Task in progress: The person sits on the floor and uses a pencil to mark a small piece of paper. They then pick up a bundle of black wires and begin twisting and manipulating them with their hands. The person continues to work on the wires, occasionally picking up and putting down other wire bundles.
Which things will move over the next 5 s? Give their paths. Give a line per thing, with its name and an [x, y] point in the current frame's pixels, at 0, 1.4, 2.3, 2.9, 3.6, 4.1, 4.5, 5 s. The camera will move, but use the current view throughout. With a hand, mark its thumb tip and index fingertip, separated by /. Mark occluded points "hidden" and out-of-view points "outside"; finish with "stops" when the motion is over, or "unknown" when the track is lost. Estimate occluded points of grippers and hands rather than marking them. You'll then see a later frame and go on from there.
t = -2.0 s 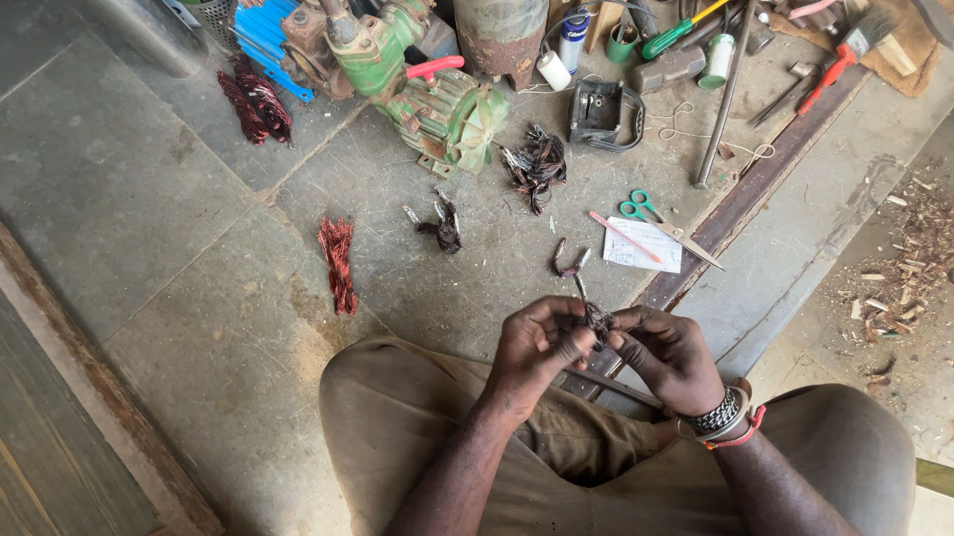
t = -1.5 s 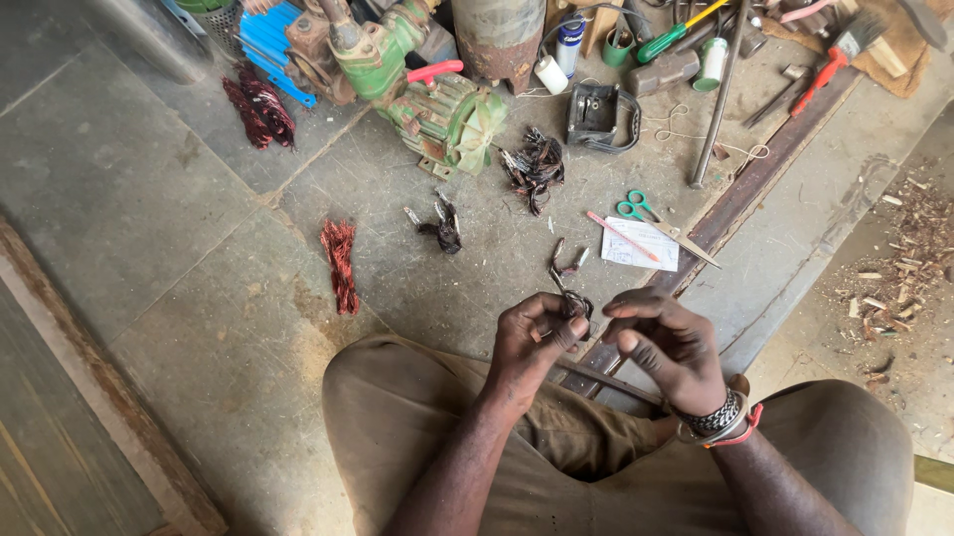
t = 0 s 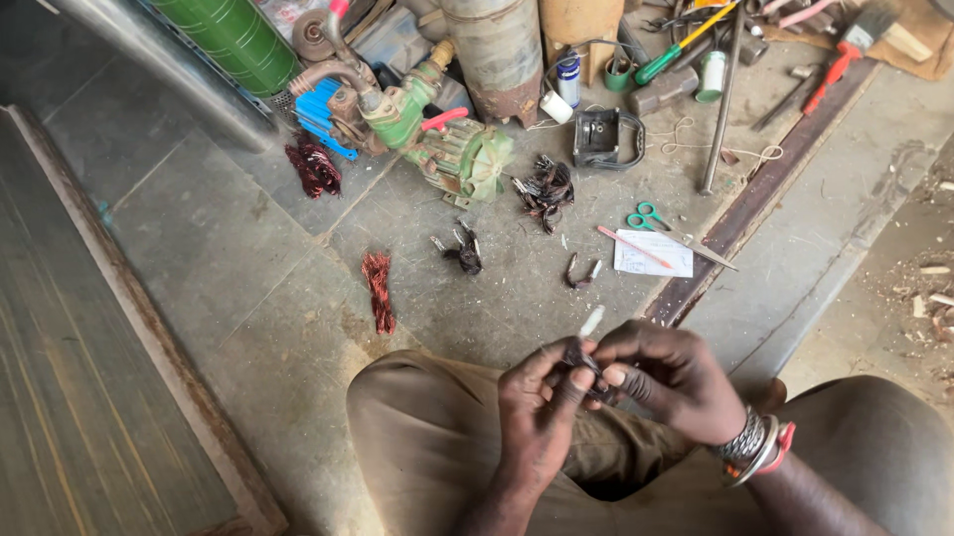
dark wire coil bundle with white ends: [583, 363] [535, 244] [535, 246] [540, 246] [539, 246] [552, 251] [549, 251] [540, 271]
left hand: [590, 369]/[591, 343] [520, 239]/[530, 233] [528, 249]/[534, 243] [534, 248]/[541, 245] [543, 251]/[540, 252] [540, 249]/[551, 245] [545, 254]/[549, 257] [536, 256]/[548, 263]
right hand: [618, 378]/[603, 368] [564, 234]/[554, 232] [555, 246]/[552, 246] [554, 248]/[554, 245] [555, 252]/[558, 251] [571, 244]/[564, 249] [568, 266]/[564, 261] [559, 267]/[558, 273]

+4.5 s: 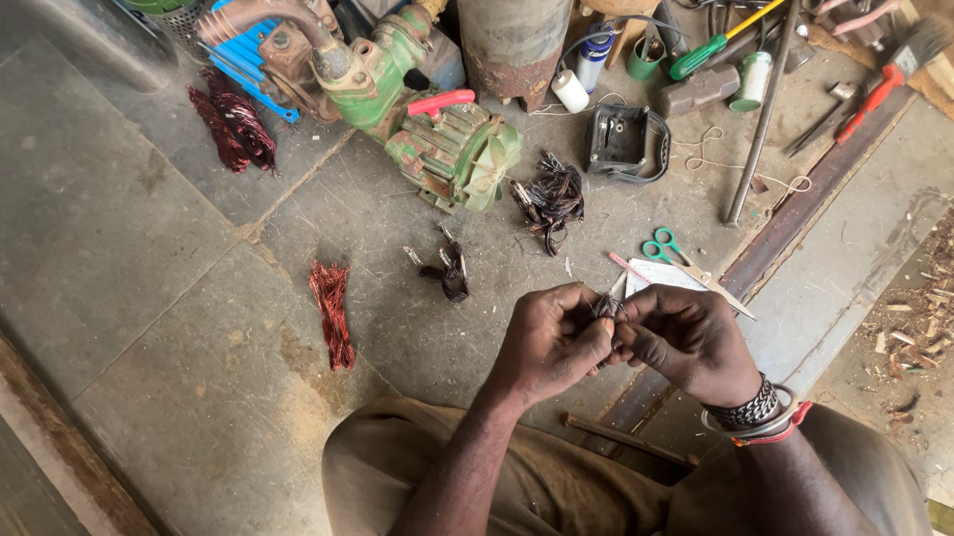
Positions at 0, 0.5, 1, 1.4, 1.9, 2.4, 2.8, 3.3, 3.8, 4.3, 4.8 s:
dark wire coil bundle with white ends: [607, 314] [600, 346] [597, 327] [593, 319] [598, 315] [595, 321] [596, 319] [594, 318] [597, 318] [598, 318] [599, 325]
right hand: [628, 336]/[619, 324] [625, 342]/[616, 344] [640, 328]/[621, 327] [635, 325]/[620, 327] [625, 323]/[621, 318] [655, 310]/[644, 301] [651, 314]/[633, 319] [656, 316]/[647, 317] [639, 324]/[623, 318] [637, 318]/[621, 318] [652, 323]/[629, 323]

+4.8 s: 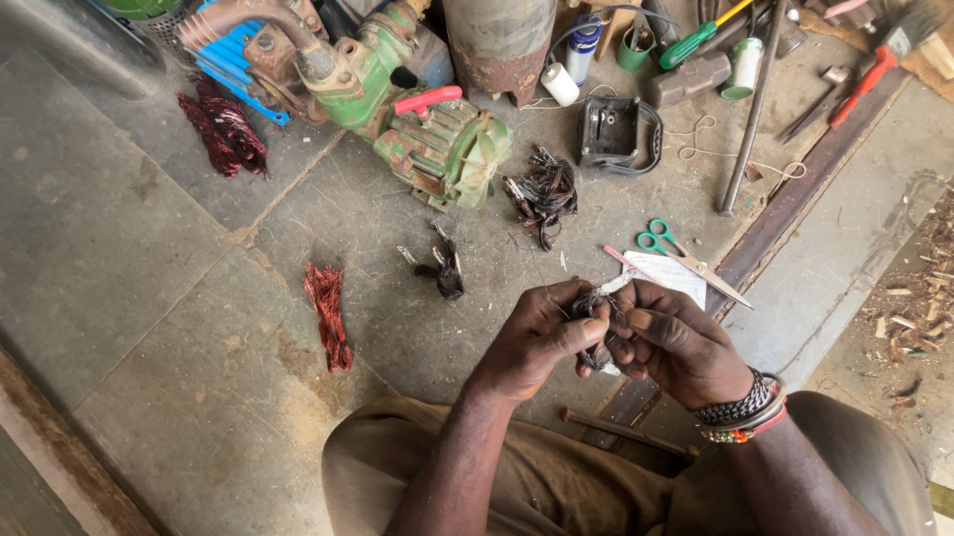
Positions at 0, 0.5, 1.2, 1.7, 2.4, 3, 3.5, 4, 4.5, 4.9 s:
dark wire coil bundle with white ends: [590, 320] [592, 321] [595, 315] [590, 310] [595, 317] [598, 319] [601, 332] [582, 307] [610, 316] [605, 306]
left hand: [597, 325]/[603, 327] [594, 324]/[596, 326] [596, 320]/[603, 319] [595, 308]/[608, 302] [593, 322]/[601, 299] [605, 330]/[593, 317] [601, 333]/[600, 319] [597, 317]/[592, 281] [592, 318]/[612, 287] [611, 322]/[616, 286]
right hand: [644, 316]/[621, 317] [630, 320]/[614, 318] [627, 319]/[609, 321] [614, 334]/[621, 312] [618, 331]/[613, 299] [618, 337]/[615, 333] [620, 339]/[614, 346] [620, 325]/[602, 311] [641, 308]/[623, 310] [635, 327]/[621, 312]

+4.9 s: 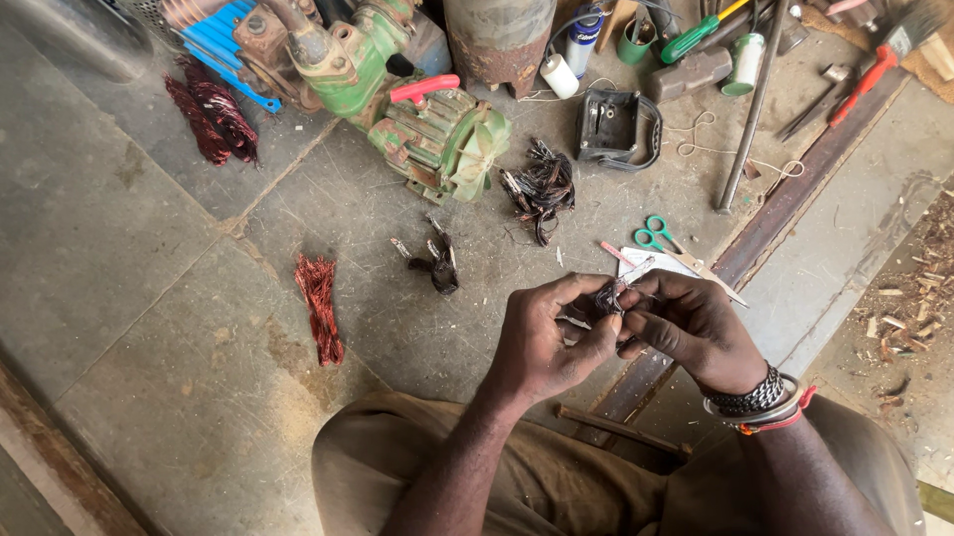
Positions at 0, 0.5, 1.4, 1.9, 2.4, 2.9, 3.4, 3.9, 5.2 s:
dark wire coil bundle with white ends: [607, 301] [607, 309] [609, 315] [615, 325] [607, 315] [615, 324] [626, 373] [655, 457] [654, 468]
left hand: [614, 318]/[618, 281] [620, 330]/[622, 277] [620, 326]/[634, 303] [614, 330]/[626, 286] [612, 329]/[625, 282] [615, 336]/[626, 289] [613, 370]/[639, 347] [645, 460]/[680, 437] [643, 482]/[636, 377]
right hand: [636, 323]/[622, 307] [647, 316]/[631, 308] [628, 313]/[614, 313] [647, 319]/[628, 317] [627, 325]/[616, 323] [629, 322]/[616, 321] [664, 379]/[628, 371] [711, 479]/[666, 460] [727, 459]/[690, 455]

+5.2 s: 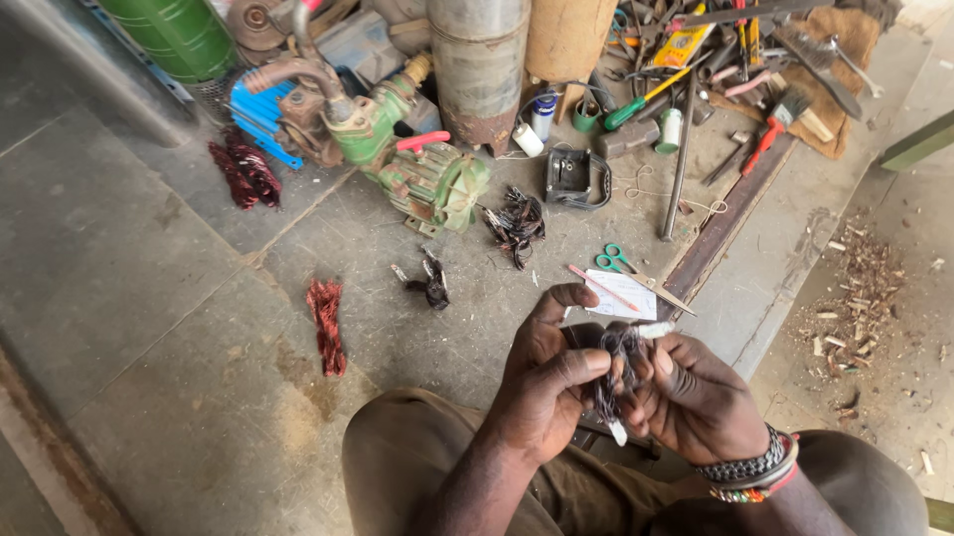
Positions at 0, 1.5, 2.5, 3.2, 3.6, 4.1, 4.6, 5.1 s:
dark wire coil bundle with white ends: [614, 365] [615, 349] [614, 340] [615, 339] [623, 356] [608, 329] [618, 325] [619, 335]
left hand: [602, 353]/[593, 293] [595, 334]/[580, 279] [606, 336]/[574, 274] [604, 339]/[582, 272] [612, 345]/[586, 269] [599, 318]/[574, 257] [607, 323]/[574, 252] [609, 328]/[568, 248]
right hand: [668, 361]/[642, 364] [643, 366]/[618, 354] [625, 361]/[615, 346] [628, 355]/[606, 357] [648, 359]/[605, 357] [631, 338]/[616, 327] [627, 341]/[614, 332] [664, 356]/[636, 343]

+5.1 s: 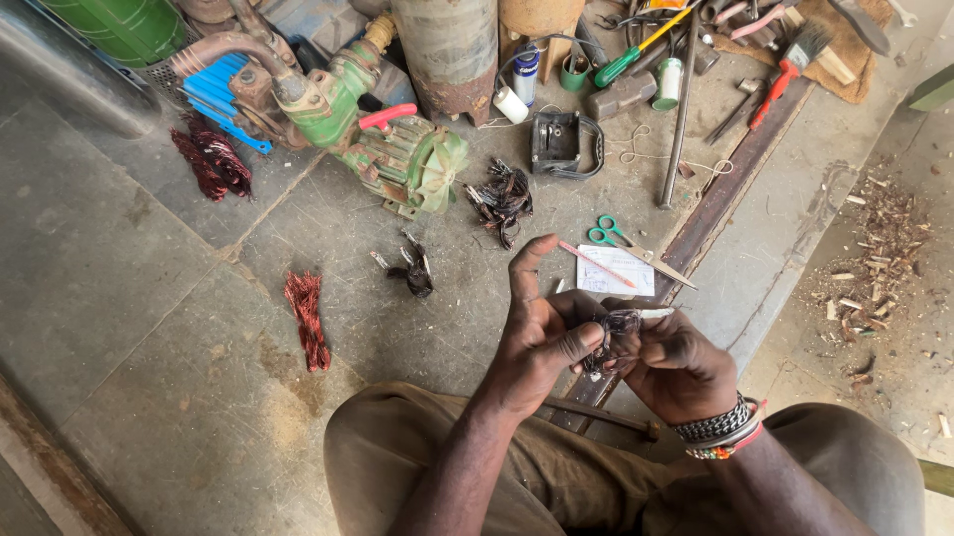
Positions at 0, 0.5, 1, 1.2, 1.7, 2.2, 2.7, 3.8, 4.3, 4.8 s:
left hand: [599, 328]/[553, 236] [601, 324]/[558, 239] [598, 320]/[536, 233] [597, 319]/[530, 237] [603, 322]/[549, 239] [603, 330]/[544, 242] [607, 338]/[566, 255] [603, 326]/[556, 248] stops
right hand: [661, 355]/[630, 341] [632, 327]/[614, 316] [633, 326]/[614, 321] [642, 336]/[626, 331] [636, 326]/[618, 314] [663, 335]/[618, 304] [650, 367]/[620, 311] [635, 329]/[610, 311] [629, 329]/[607, 318] [623, 327]/[610, 319]

